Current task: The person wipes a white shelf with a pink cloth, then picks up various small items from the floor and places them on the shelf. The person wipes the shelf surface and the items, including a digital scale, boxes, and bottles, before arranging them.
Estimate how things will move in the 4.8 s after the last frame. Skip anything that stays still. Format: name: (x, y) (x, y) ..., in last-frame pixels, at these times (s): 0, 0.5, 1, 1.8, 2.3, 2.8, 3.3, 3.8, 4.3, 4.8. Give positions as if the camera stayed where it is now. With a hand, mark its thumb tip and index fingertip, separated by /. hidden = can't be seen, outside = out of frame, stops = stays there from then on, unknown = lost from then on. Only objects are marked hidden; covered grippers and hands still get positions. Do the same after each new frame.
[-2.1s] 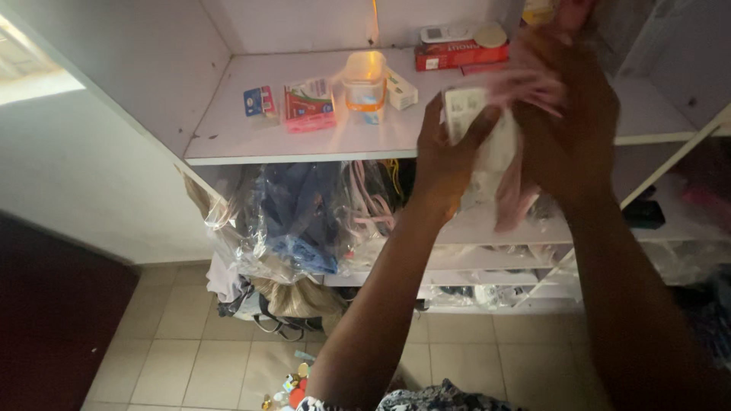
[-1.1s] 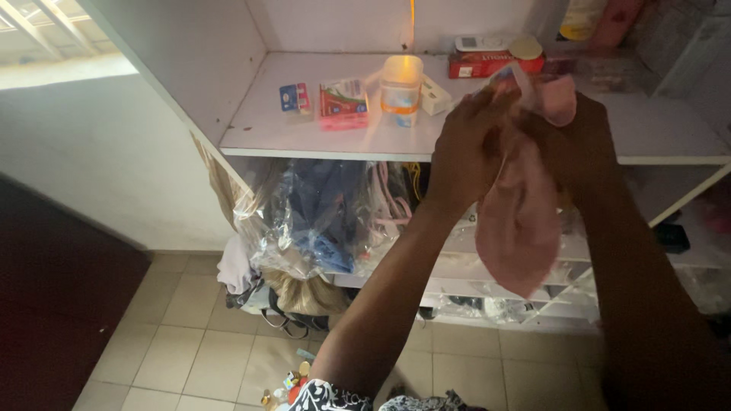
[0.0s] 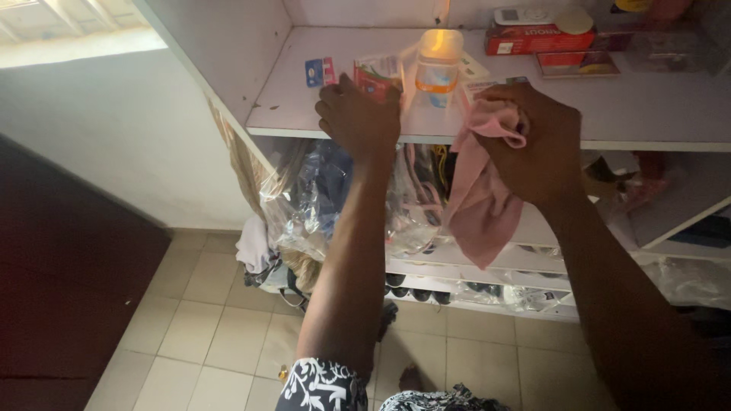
pink cloth: (482, 188) (440, 190) (450, 155) (504, 198) (668, 126) (595, 225) (693, 188) outside outside outside
pink Corsodyl plastic case: (377, 78) (375, 111) (394, 134) (503, 104) (614, 164) (590, 131) (666, 109) outside outside outside
left hand: (400, 83)/(346, 79) (402, 124)/(346, 114) (392, 147)/(386, 126) (466, 133)/(468, 106) (581, 144)/(574, 174) (569, 122)/(541, 123) (706, 148)/(643, 99) outside/(696, 132) outside outside
right hand: (478, 133)/(487, 99) (443, 124)/(456, 97) (422, 151)/(449, 107) (496, 194)/(492, 151) (614, 151)/(636, 114) (631, 167)/(588, 146) outside outside outside outside

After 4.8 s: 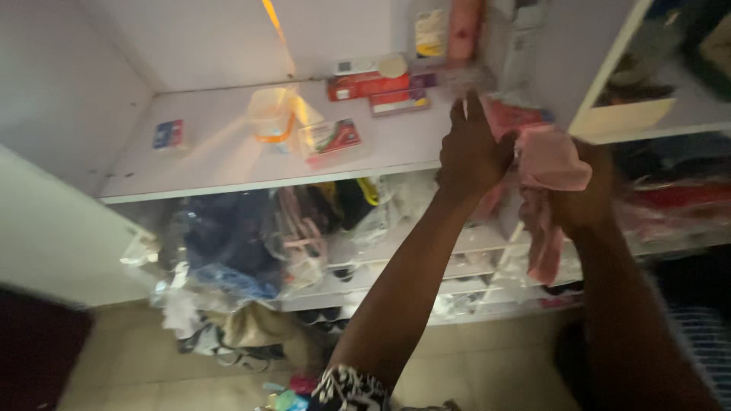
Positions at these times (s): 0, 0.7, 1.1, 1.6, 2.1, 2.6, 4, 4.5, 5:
pink cloth: (546, 177) (370, 168) (426, 163) (523, 141) (545, 134) (534, 151) (339, 83) (368, 145) (369, 123)
pink Corsodyl plastic case: (331, 140) (352, 140) (413, 138) (486, 108) (513, 103) stops
clear container with orange band: (272, 116) (272, 116) (272, 116) (272, 116) (272, 116) (272, 116) (320, 143) (339, 111) (357, 111)
left hand: (517, 139)/(476, 100) (342, 186)/(313, 147) (405, 180)/(366, 127) (477, 152)/(469, 84) (520, 127)/(492, 79) (512, 134)/(488, 77) (293, 148)/(267, 119) (309, 107)/(328, 108) (382, 150)/(356, 102)
right hand: (540, 158)/(542, 147) (363, 172)/(366, 146) (432, 144)/(433, 131) (516, 133)/(515, 111) (538, 135)/(559, 103) (527, 158)/(547, 120) (304, 91)/(309, 85) (330, 131)/(337, 117) (357, 111)/(364, 92)

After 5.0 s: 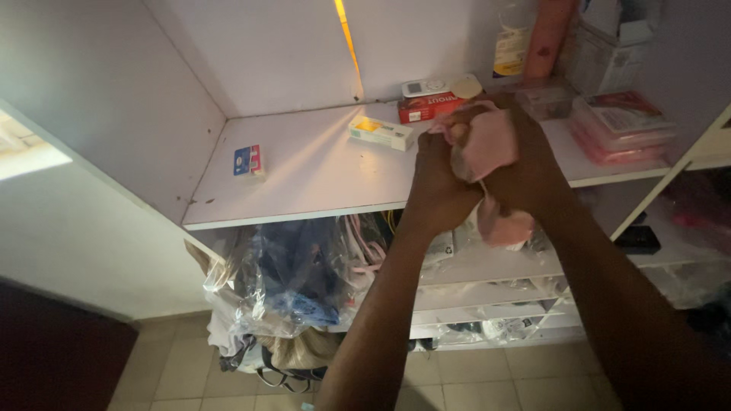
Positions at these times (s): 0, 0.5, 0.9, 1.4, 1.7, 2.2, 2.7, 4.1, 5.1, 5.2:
pink cloth: (485, 151) (504, 161) (493, 162) (531, 208) (577, 193) (620, 199) (625, 175) (598, 153) (444, 234) (432, 234)
clear container with orange band: (448, 132) (466, 133) (456, 110) (503, 132) (523, 131) (555, 127) (539, 78) (554, 75) stops
left hand: (493, 179)/(467, 127) (451, 118)/(468, 104) (434, 106)/(447, 98) (542, 165)/(501, 94) (566, 150)/(529, 109) (591, 148)/(555, 97) (545, 110)/(527, 45) (562, 89)/(534, 27) (385, 202)/(372, 175) (376, 209)/(361, 180)
right hand: (476, 139)/(480, 117) (499, 127)/(505, 109) (491, 138)/(495, 124) (527, 151)/(534, 142) (593, 147)/(586, 155) (629, 167)/(625, 168) (617, 158)/(611, 154) (600, 118)/(587, 115) (416, 193)/(403, 177) (412, 184)/(401, 169)

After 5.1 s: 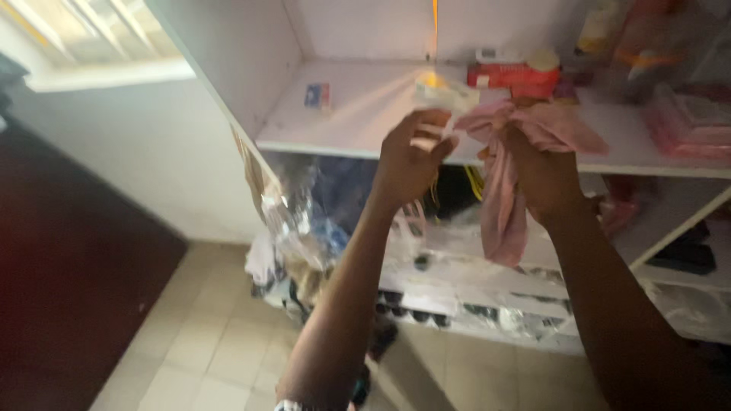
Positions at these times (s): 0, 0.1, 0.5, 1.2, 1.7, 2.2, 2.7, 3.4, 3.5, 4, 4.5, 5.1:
pink cloth: (505, 171) (493, 171) (524, 130) (505, 94) (464, 118) (422, 174) (428, 190) (434, 159) (429, 175) (474, 204) (556, 171) (547, 143)
white and yellow medicine box: (445, 92) (445, 92) (465, 90) (467, 67) (420, 89) (413, 120) (407, 150) (406, 135) (397, 129) (442, 155) (511, 110) (489, 81)
left hand: (452, 139)/(444, 113) (441, 146)/(432, 118) (449, 115)/(462, 75) (490, 63)/(478, 36) (405, 57)/(434, 50) (401, 133)/(417, 126) (386, 134)/(387, 126) (410, 126)/(396, 108) (402, 122)/(399, 113) (425, 123)/(420, 102) (507, 115)/(480, 79) (495, 84)/(460, 88)
right hand: (487, 127)/(476, 114) (485, 119)/(475, 107) (530, 80)/(529, 72) (502, 34)/(493, 20) (440, 100)/(441, 89) (394, 161)/(403, 119) (396, 178)/(396, 178) (404, 131)/(396, 110) (405, 141)/(398, 101) (447, 171)/(446, 148) (549, 111)/(555, 129) (524, 105)/(522, 110)

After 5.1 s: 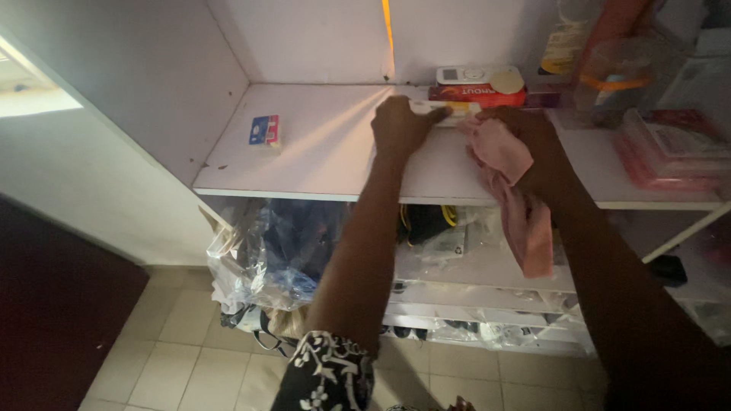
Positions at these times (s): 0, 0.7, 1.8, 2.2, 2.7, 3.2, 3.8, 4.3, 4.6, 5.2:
pink cloth: (511, 183) (519, 185) (396, 170) (423, 114) (450, 205) (511, 175) (480, 204) (487, 203) (468, 230) (481, 217)
white and yellow medicine box: (445, 112) (466, 110) (454, 114) stops
small blue and pink pack: (265, 131) (265, 131) (277, 121) (335, 129) (434, 142) (447, 134) (445, 168) (457, 166) (428, 154) (448, 183)
left hand: (451, 116)/(415, 118) (454, 123)/(422, 92) (284, 127)/(268, 108) (417, 144)/(412, 108) (436, 167)/(429, 125) (442, 161)/(425, 134) (448, 201)/(443, 140) (445, 187)/(453, 160) (441, 173)/(421, 141) (434, 168)/(442, 168)
right hand: (483, 142)/(482, 146) (495, 146)/(494, 145) (390, 128)/(384, 119) (436, 108)/(417, 83) (469, 116)/(457, 110) (500, 125)/(493, 102) (444, 166)/(436, 130) (447, 177)/(449, 167) (426, 221)/(436, 212) (466, 176)/(487, 153)

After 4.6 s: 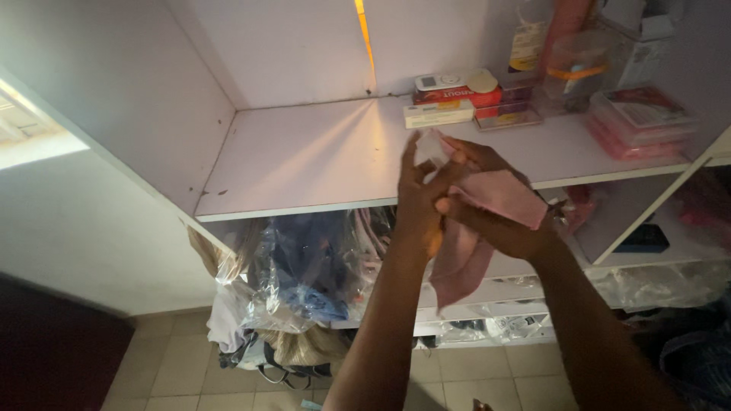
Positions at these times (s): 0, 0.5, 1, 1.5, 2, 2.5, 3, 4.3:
pink cloth: (485, 211) (497, 197) (473, 210) (494, 216) (558, 216) (654, 184) (668, 194) (696, 191)
small blue and pink pack: (432, 148) (455, 173) (444, 145) (459, 145) (531, 129) (646, 85) (653, 102) (709, 89)
left hand: (452, 162)/(424, 137) (444, 159)/(449, 159) (431, 148)/(434, 131) (474, 141)/(459, 132) (545, 136)/(512, 104) (656, 97)/(607, 61) (655, 89)/(658, 68) (657, 74)/(711, 34)
right hand: (446, 208)/(450, 200) (479, 160)/(493, 138) (455, 214)/(459, 154) (480, 199)/(483, 151) (561, 166)/(564, 144) (659, 141)/(692, 112) (662, 146)/(694, 106) (691, 129)/outside

